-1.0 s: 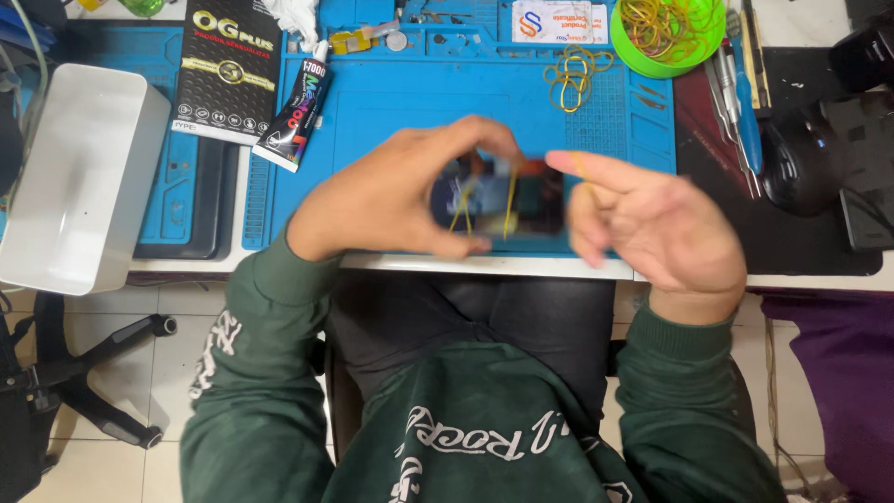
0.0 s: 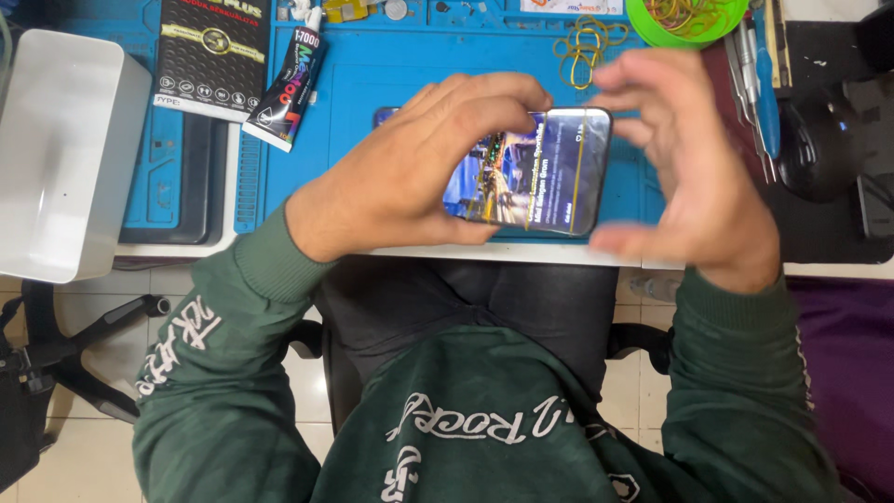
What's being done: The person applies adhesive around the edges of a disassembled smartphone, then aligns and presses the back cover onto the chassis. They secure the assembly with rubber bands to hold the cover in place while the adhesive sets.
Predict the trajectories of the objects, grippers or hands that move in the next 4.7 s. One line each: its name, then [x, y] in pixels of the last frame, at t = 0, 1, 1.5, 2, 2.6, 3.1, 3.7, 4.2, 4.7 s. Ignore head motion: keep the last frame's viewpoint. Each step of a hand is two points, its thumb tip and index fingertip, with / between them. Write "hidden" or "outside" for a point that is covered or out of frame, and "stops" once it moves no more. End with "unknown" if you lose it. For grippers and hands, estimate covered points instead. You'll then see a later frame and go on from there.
black smartphone with rubber bands: [492, 170] [522, 176] [521, 160] [524, 157] [542, 130] [541, 128] [468, 123] [424, 6] [460, 39]
yellow rubber band: [578, 170] [582, 167] [582, 145] [597, 202] [601, 191] [597, 192] [492, 198] [413, 67] [431, 114]
left hand: [492, 229]/[524, 135] [536, 235]/[537, 134] [539, 211]/[534, 111] [544, 197]/[587, 171] [497, 146]/[545, 85] [497, 149]/[542, 84] [457, 101]/[471, 102] outside outside
right hand: [591, 237]/[625, 65] [564, 247]/[615, 120] [551, 204]/[604, 88] [667, 122]/[554, 120] [639, 147]/[583, 112] [633, 146]/[577, 111] [496, 215]/[491, 140] [601, 50]/[617, 38] [622, 31]/[628, 32]

